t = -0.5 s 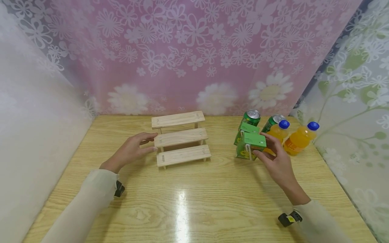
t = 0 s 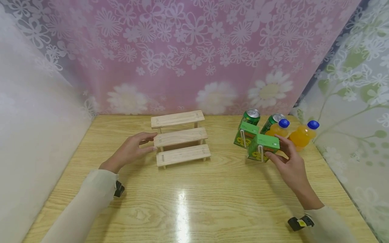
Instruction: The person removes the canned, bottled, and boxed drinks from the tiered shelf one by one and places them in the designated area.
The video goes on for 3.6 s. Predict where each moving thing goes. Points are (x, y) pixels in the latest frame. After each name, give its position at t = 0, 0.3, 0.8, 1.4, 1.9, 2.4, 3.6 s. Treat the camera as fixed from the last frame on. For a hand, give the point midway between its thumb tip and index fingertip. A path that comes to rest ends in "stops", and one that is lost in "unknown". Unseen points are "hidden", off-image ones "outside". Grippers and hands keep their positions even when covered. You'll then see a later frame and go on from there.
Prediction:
green juice box with straw: (263, 148) (272, 149) (283, 151) (293, 154) stops
right hand: (275, 144) (284, 145) (295, 148) (305, 151) (306, 153) (305, 153) (313, 149)

